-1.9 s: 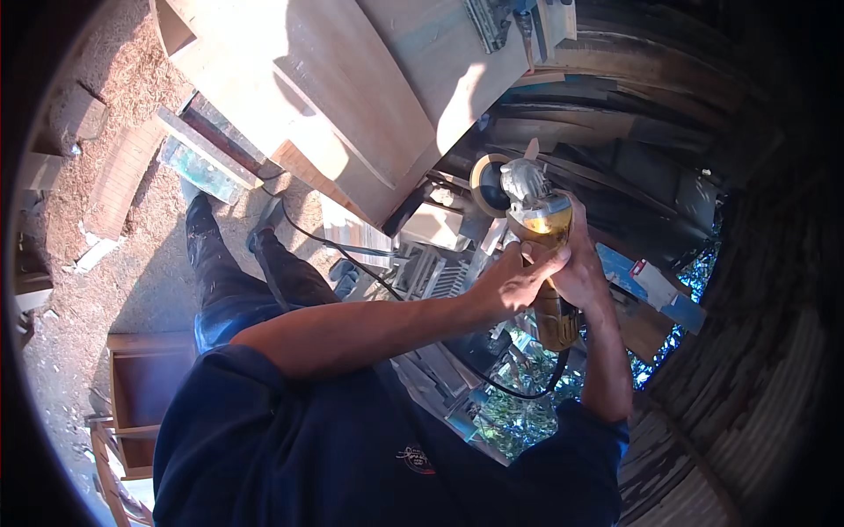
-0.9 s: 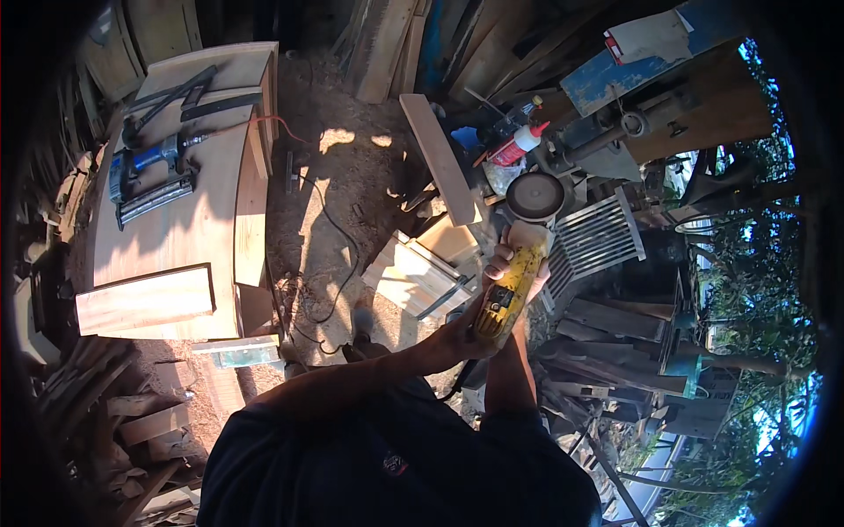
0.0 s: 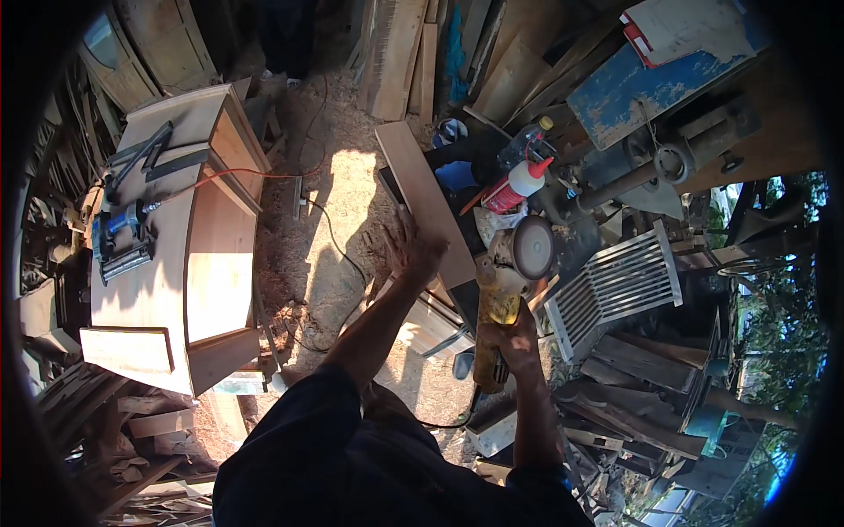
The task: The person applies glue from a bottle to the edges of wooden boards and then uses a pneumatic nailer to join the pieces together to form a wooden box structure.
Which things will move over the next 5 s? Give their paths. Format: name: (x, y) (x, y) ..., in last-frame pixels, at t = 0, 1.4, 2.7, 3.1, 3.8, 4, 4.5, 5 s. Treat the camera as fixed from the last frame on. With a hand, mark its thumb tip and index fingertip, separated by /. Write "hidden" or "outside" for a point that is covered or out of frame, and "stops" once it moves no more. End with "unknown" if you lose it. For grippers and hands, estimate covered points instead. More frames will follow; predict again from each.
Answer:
yellow angle grinder: (501, 298) (469, 228) (452, 261) stops
light wooden board: (127, 349) (127, 349) (139, 360) (146, 365) (153, 356) (148, 359) stops
left hand: (448, 246)/(417, 212) (144, 392)/(138, 384) (102, 355)/(101, 354) (104, 357)/(103, 355) (122, 361)/(111, 346) (111, 353)/(109, 348) stops
right hand: (486, 327)/(499, 291) (457, 235)/(477, 215) (192, 395)/(171, 363) (204, 398)/(180, 361) (206, 396)/(190, 356) (203, 401)/(185, 358) (192, 368)/(194, 340) (196, 364)/(196, 339)

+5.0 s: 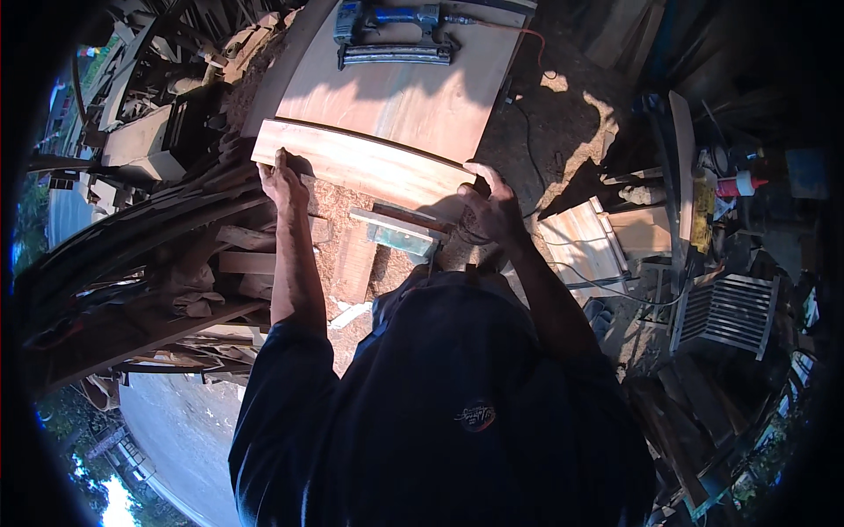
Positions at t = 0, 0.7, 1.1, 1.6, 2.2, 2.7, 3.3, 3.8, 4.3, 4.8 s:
light wooden board: (363, 170) (364, 167) (371, 167) (385, 170) (394, 170) (355, 167) stops
left hand: (281, 153)/(275, 149) (284, 151)/(278, 150) (287, 167)/(276, 148) (297, 177)/(302, 176) (309, 183)/(298, 180) (336, 171)/(327, 172) (356, 149)/(349, 153) (358, 152)/(353, 158) (344, 150)/(343, 164) (342, 149)/(340, 160)
right hand: (462, 189)/(470, 164) (457, 190)/(471, 162) (443, 195)/(465, 174) (430, 201)/(466, 170) (428, 205)/(474, 162) (465, 195)/(495, 154) (454, 217)/(442, 174) (439, 212)/(416, 133) unknown

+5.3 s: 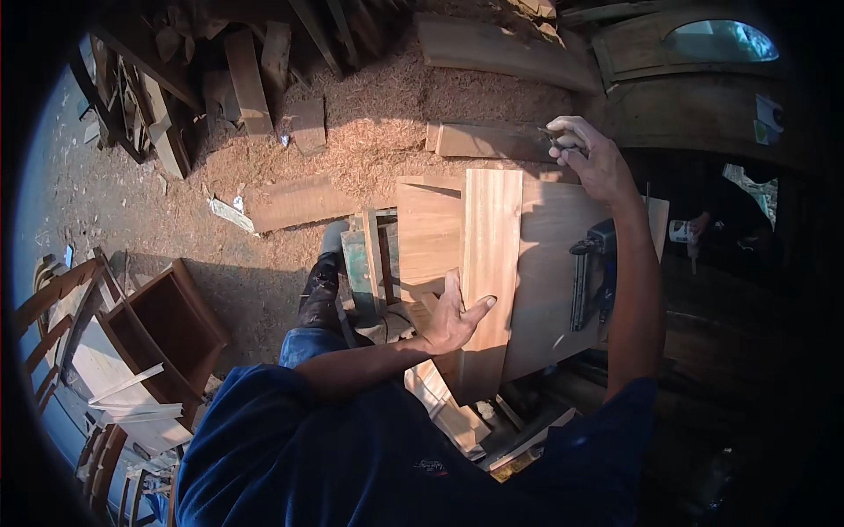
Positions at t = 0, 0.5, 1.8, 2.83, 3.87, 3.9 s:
light wooden board: (489, 277) (502, 284) (494, 285) (479, 280) (555, 403) (541, 393)
dark pencil: (564, 140) (495, 170) (540, 176) (485, 130) outside outside
left hand: (490, 300)/(474, 268) (495, 327)/(484, 301) (491, 328)/(476, 297) (484, 323)/(475, 298) (498, 387)/(587, 379) (490, 377)/(576, 371)
right hand: (567, 154)/(554, 135) (489, 179)/(480, 177) (540, 185)/(527, 184) (455, 168)/(452, 139) outside outside

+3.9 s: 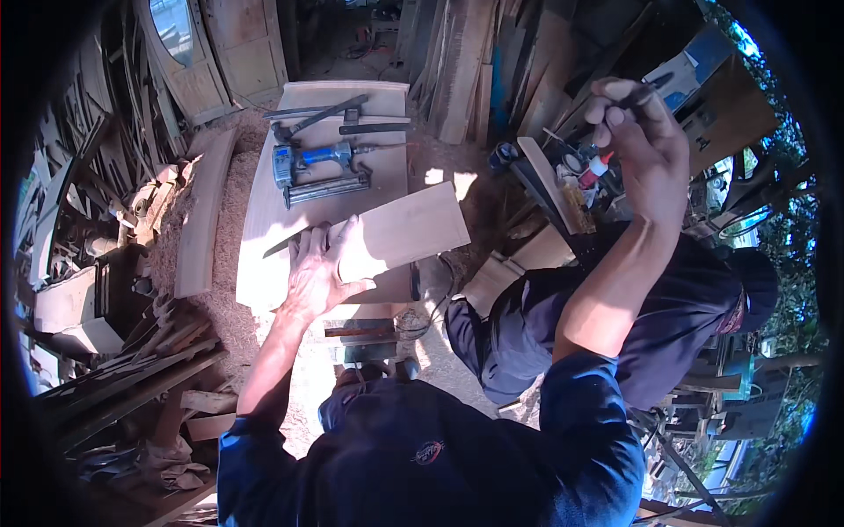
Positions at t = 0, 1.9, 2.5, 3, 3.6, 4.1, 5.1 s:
light wooden board: (380, 241) (355, 262) (346, 266) (336, 254) (336, 251) (329, 248) (347, 246)
wooden-handled hand saw: hidden hidden hidden (622, 233) (493, 279) (441, 270) (435, 261)
left hand: (364, 288)/(348, 217) (387, 254)/(389, 238) (394, 263)/(387, 256) (404, 227)/(393, 225) (417, 225)/(414, 218) (398, 221)/(398, 215) (420, 224)/(417, 220)
right hand: (609, 117)/(600, 88) (749, 317)/(750, 275) (593, 239)/(589, 218) (617, 260)/(625, 251) (481, 345)/(487, 345) (437, 322)/(453, 302) (429, 315)/(453, 286)

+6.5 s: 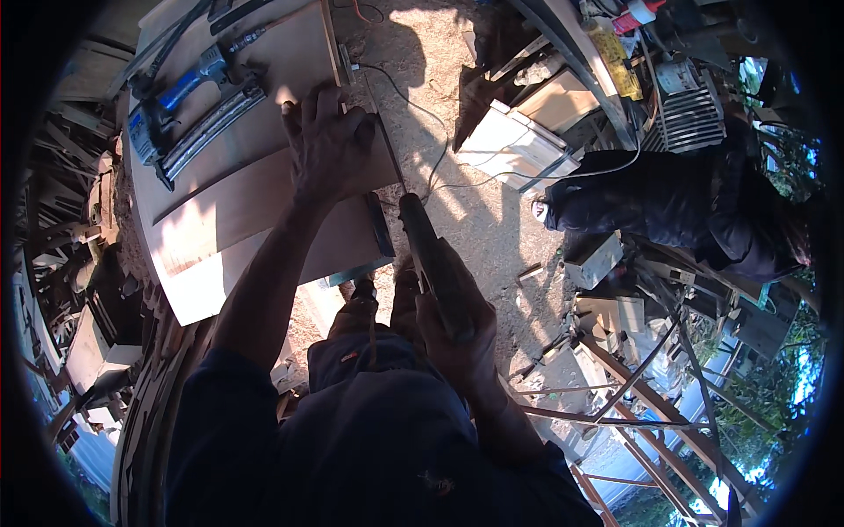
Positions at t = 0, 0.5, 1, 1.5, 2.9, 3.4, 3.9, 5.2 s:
wooden-handled hand saw: (409, 200) (392, 151) (388, 150) (408, 218) (389, 151) (398, 185) (418, 240) (409, 201)
right hand: (421, 297)/(444, 238) (408, 250)/(429, 191) (398, 253)/(419, 196) (421, 314)/(446, 249) (399, 246)/(412, 195) (413, 286)/(433, 226) (433, 317)/(448, 263) (425, 304)/(443, 244)

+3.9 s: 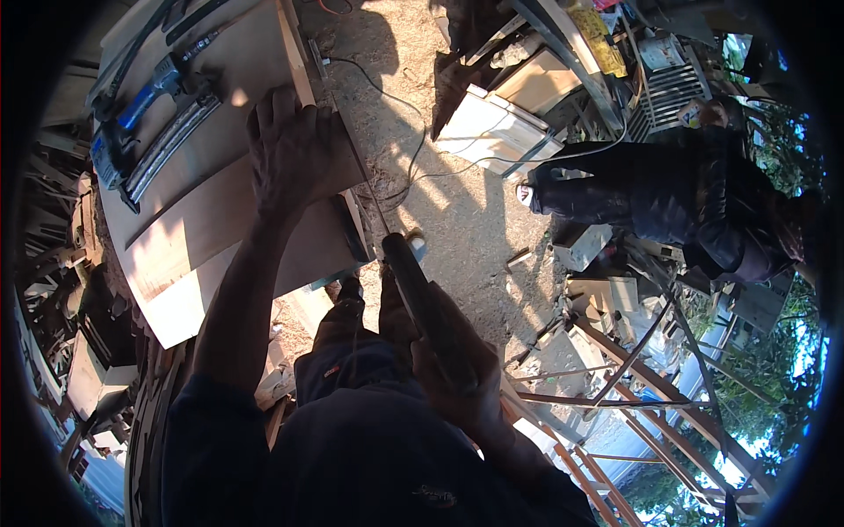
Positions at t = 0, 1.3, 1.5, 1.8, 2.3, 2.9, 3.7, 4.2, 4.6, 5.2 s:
wooden-handled hand saw: (392, 240) (378, 197) (357, 162) (348, 139) (361, 174) (387, 224) (392, 227) (362, 152) (361, 161) (379, 214)
left hand: (328, 114)/(312, 118) (329, 116)/(314, 114) (324, 121)/(306, 122) (331, 132)/(316, 133) (324, 120)/(307, 123) (335, 118)/(317, 121) (323, 120)/(308, 118) stops
right hand: (414, 322)/(426, 263) (405, 309)/(418, 243) (383, 272)/(395, 202) (383, 268)/(396, 201) (389, 280)/(388, 212) (412, 332)/(421, 266) (430, 334)/(443, 269) (378, 262)/(389, 191) (378, 263)/(386, 201) (404, 306)/(409, 246)

